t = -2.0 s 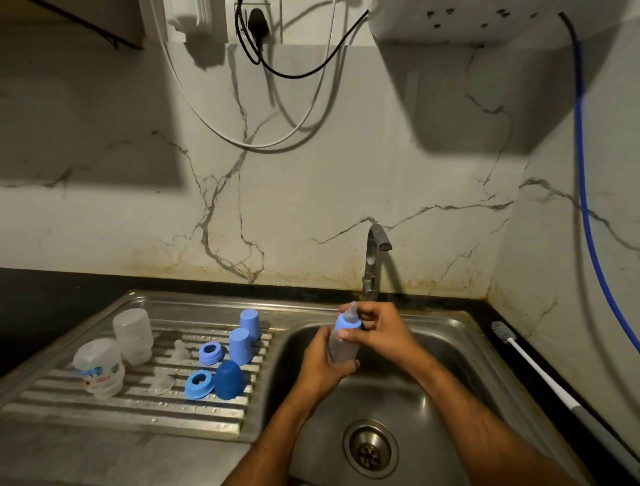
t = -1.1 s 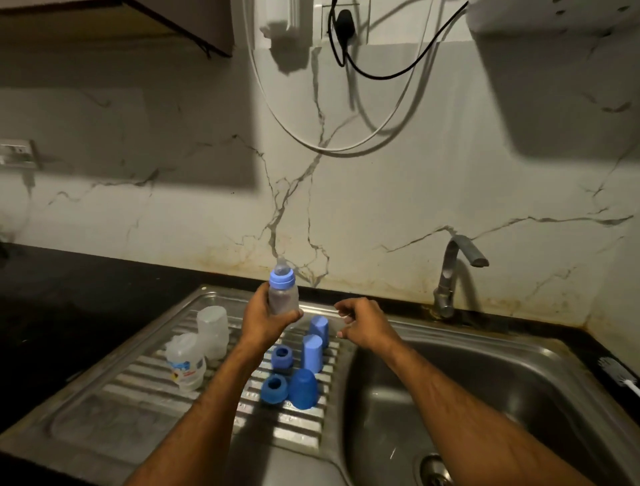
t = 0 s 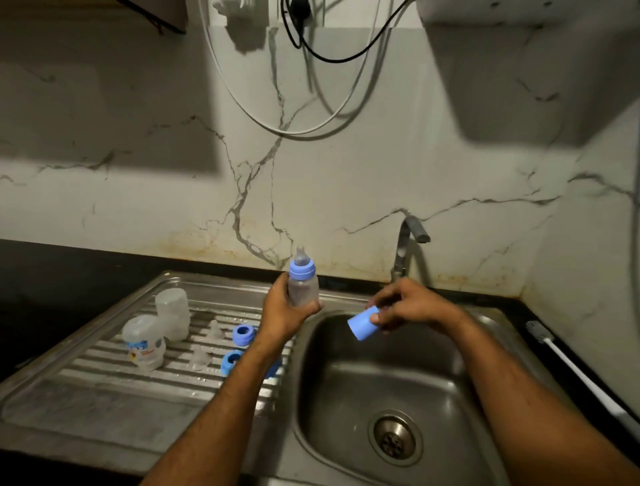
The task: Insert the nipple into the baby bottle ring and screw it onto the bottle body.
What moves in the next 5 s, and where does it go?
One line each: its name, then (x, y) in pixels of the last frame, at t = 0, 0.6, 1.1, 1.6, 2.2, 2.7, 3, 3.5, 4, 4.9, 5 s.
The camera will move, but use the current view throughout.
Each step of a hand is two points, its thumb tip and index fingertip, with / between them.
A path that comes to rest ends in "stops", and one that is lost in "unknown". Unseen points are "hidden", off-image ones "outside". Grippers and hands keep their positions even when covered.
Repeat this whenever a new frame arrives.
clear baby bottle with blue ring and nipple: (303, 285) (352, 337) (351, 341) (355, 343) (355, 340) (354, 344) (348, 329) (308, 284) (278, 259) stops
light blue bottle cap: (364, 324) (424, 342) (372, 302) (363, 313) (364, 307) (361, 313) (354, 292) (312, 253) (278, 231) (279, 238) (279, 239)
left hand: (322, 304)/(304, 275) (368, 357)/(354, 326) (367, 358)/(354, 328) (371, 358)/(361, 328) (369, 355)/(358, 326) (369, 359)/(357, 328) (363, 344)/(351, 316) (325, 300)/(305, 272) (271, 257)/(264, 247) (275, 261)/(268, 254) (274, 261)/(268, 253)
right hand: (377, 323)/(372, 312) (430, 345)/(431, 326) (376, 301)/(366, 275) (364, 308)/(357, 284) (352, 305)/(368, 290) (343, 297)/(374, 292) (343, 308)/(358, 306) (310, 295)/(318, 269) (267, 260)/(281, 245) (275, 256)/(281, 255) (275, 256)/(282, 254)

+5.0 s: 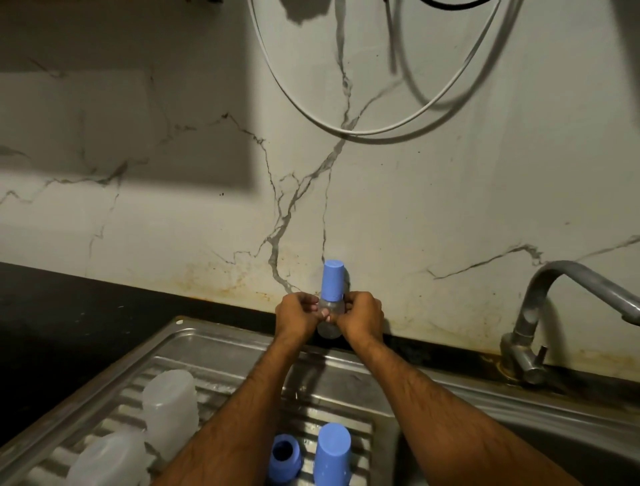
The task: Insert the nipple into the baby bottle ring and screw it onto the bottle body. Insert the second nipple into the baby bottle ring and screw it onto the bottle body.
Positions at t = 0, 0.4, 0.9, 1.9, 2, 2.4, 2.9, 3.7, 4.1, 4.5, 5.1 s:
light blue bottle ring: (284, 457) (284, 457) (284, 457) (268, 458) (266, 455) (276, 415) (480, 382) outside (519, 459) (514, 471) (543, 483)
clear silicone nipple: hidden hidden hidden hidden hidden (256, 414) (447, 410) outside outside outside outside
left hand: (325, 313)/(316, 301) (321, 315)/(310, 301) (303, 353)/(289, 331) (237, 432)/(237, 413) (246, 429)/(244, 408) (258, 409)/(262, 388) (446, 401)/(432, 379) outside outside/(522, 479) outside/(515, 478) (546, 485)/(534, 472)
right hand: (327, 308)/(336, 305) (333, 317)/(346, 312) (311, 363)/(334, 340) (261, 464)/(260, 431) (261, 460)/(259, 423) (271, 416)/(271, 403) (515, 426)/(480, 366) outside/(588, 479) outside/(535, 444) outside/(527, 453) outside/(540, 466)

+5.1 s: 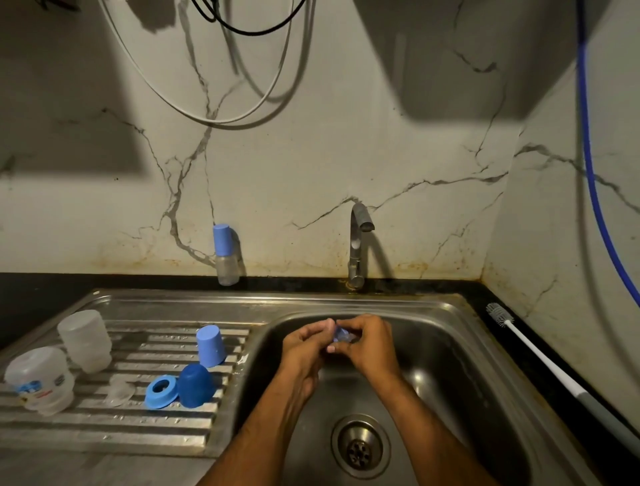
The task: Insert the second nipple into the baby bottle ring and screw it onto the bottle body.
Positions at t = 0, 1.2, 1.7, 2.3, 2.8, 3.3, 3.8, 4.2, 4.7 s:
light blue bottle ring: (341, 335) (331, 329) (336, 337) (337, 335) (332, 334) (332, 336) (334, 342) (304, 314) (183, 306)
clear silicone nipple: (338, 336) (344, 324) (340, 332) (343, 330) (345, 327) (343, 331) (343, 339) (316, 309) (195, 298)
left hand: (331, 330)/(332, 328) (335, 346)/(329, 330) (333, 326)/(335, 334) (330, 344)/(333, 337) (330, 344)/(335, 338) (331, 328)/(333, 330) (330, 331)/(336, 339) (289, 304)/(285, 303) (147, 290)/(134, 284)
right hand: (327, 349)/(334, 323) (338, 328)/(338, 319) (335, 339)/(334, 326) (344, 325)/(342, 320) (337, 333)/(338, 320) (340, 338)/(338, 325) (334, 349)/(335, 328) (302, 319)/(306, 300) (182, 307)/(184, 286)

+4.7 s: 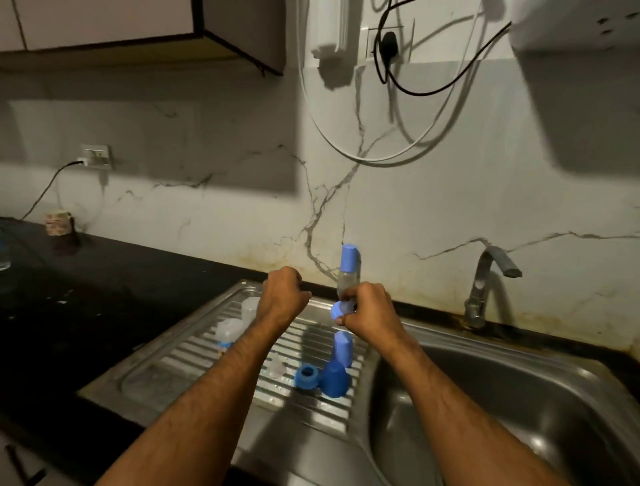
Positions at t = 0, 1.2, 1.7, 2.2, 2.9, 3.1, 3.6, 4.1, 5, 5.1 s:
light blue bottle ring: (338, 312) (312, 303) (421, 316) (548, 346) (516, 350) (492, 353) (472, 358) (472, 363) (464, 349) (464, 351)
clear silicone nipple: (348, 307) (323, 298) (434, 312) (569, 343) (533, 344) (505, 345) (483, 348) (483, 343) (470, 338) (469, 339)
clear plain baby bottle body: (251, 310) (277, 304) (379, 302) (430, 409) (460, 378) (458, 382) (456, 381) (457, 381) (451, 376) (451, 375)
left hand: (311, 293)/(300, 285) (290, 297)/(281, 277) (394, 296)/(380, 272) (458, 389)/(440, 374) (477, 408)/(456, 375) (475, 412)/(456, 382) (474, 407)/(457, 374) (475, 399)/(459, 368) (471, 393)/(454, 362) (471, 393)/(454, 363)
right hand: (338, 312)/(340, 295) (313, 304)/(315, 286) (419, 323)/(425, 299) (545, 358)/(554, 333) (517, 362)/(511, 330) (495, 362)/(488, 333) (475, 362)/(467, 340) (452, 348)/(483, 348) (447, 355)/(466, 326) (454, 360)/(463, 320)

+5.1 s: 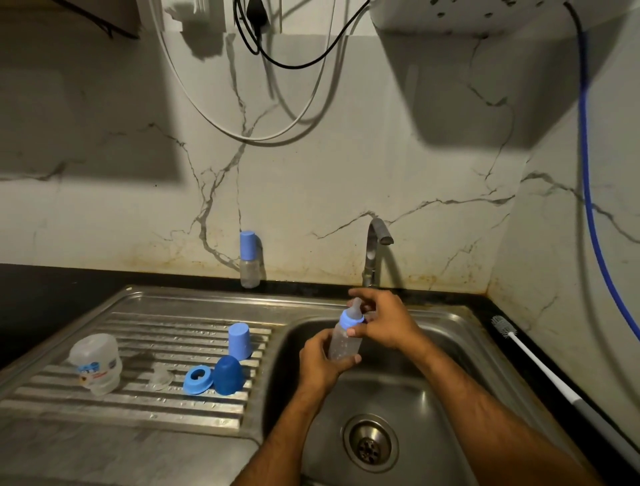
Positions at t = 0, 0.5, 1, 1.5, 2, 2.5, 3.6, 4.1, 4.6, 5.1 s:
light blue bottle ring: (351, 320) (350, 317) (351, 316) (353, 311) (352, 310) (330, 305) (194, 283) (276, 290) (328, 327) (330, 333)
clear silicone nipple: (355, 308) (354, 306) (353, 304) (354, 298) (354, 298) (332, 292) (195, 269) (277, 276) (331, 314) (333, 323)
clear plain baby bottle body: (344, 344) (346, 344) (346, 341) (351, 339) (348, 337) (325, 328) (192, 307) (275, 314) (325, 350) (325, 356)
light blue bottle cap: (239, 341) (239, 341) (239, 341) (239, 341) (239, 341) (239, 341) (242, 338) (347, 297) (399, 352) (344, 305)
left hand: (360, 357)/(345, 332) (360, 356)/(346, 332) (362, 354)/(348, 330) (363, 353)/(356, 329) (367, 345)/(348, 327) (339, 343)/(323, 316) (209, 321)/(189, 296) (293, 327)/(275, 306) (343, 363)/(329, 340) (341, 369)/(327, 345)
right hand: (342, 330)/(350, 291) (339, 328)/(350, 308) (342, 324)/(351, 298) (349, 317)/(345, 296) (342, 313)/(350, 295) (358, 326)/(353, 315) (233, 336)/(235, 319) (359, 308)/(354, 299) (405, 352)/(407, 338) (347, 302)/(341, 280)

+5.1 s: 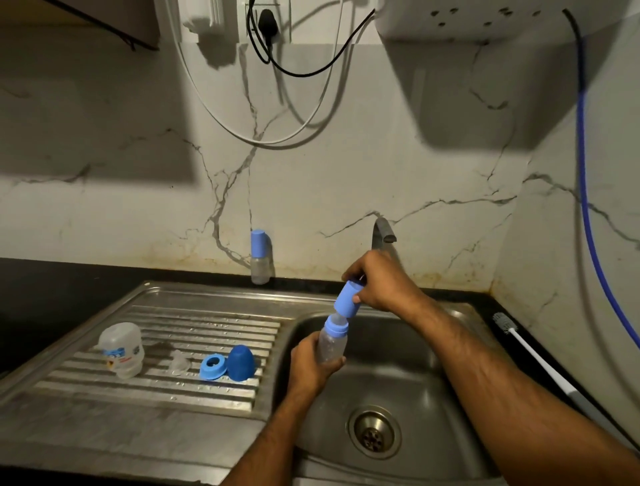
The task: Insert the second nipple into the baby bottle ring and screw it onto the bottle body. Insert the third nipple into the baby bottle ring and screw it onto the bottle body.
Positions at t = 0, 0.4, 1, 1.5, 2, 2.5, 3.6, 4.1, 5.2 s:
clear plain baby bottle body: (331, 347) (333, 345) (330, 345) (331, 339) (332, 342) (330, 338) (297, 278) (285, 268) (282, 270)
light blue bottle cap: (349, 299) (339, 313) (335, 312) (335, 305) (333, 307) (332, 301) (297, 245) (284, 239) (281, 242)
left hand: (346, 359)/(333, 337) (347, 355)/(334, 331) (345, 355)/(334, 332) (347, 350)/(334, 326) (348, 352)/(333, 331) (346, 348)/(330, 326) (312, 283)/(300, 272) (282, 268)/(274, 263) (274, 274)/(272, 267)
right hand: (352, 296)/(346, 275) (342, 309)/(338, 288) (332, 303)/(340, 290) (332, 304)/(330, 277) (322, 300)/(340, 286) (334, 297)/(328, 273) (294, 280)/(305, 260) (279, 264)/(288, 253) (279, 271)/(290, 268)

